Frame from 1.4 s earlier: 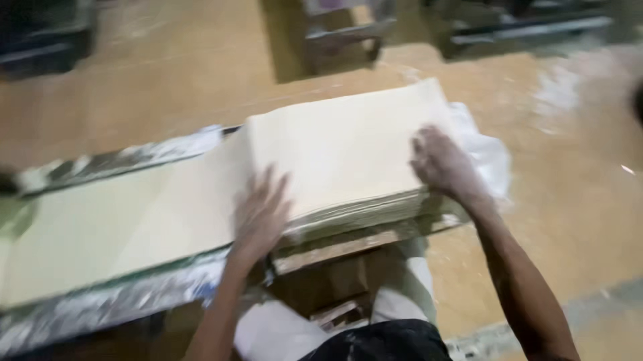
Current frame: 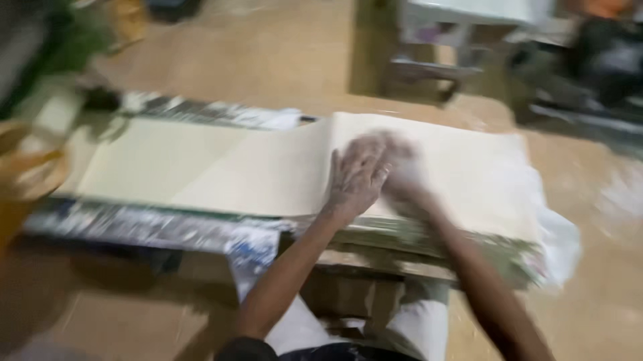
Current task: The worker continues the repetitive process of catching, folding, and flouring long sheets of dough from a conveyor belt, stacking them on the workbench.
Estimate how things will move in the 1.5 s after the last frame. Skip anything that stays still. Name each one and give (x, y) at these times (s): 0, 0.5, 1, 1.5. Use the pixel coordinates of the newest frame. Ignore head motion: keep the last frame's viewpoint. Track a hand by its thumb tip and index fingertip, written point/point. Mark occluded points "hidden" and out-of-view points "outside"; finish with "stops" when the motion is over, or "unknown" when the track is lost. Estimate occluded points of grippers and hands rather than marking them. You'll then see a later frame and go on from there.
long pale dough sheet: (196, 168) (196, 168) (196, 168) (207, 155)
left hand: (387, 168)/(389, 141) (218, 191)/(202, 182) (157, 187)/(133, 193) (168, 161)/(157, 163)
right hand: (391, 156)/(408, 135) (332, 152)/(338, 133) (164, 129)/(166, 111) (189, 103)/(197, 105)

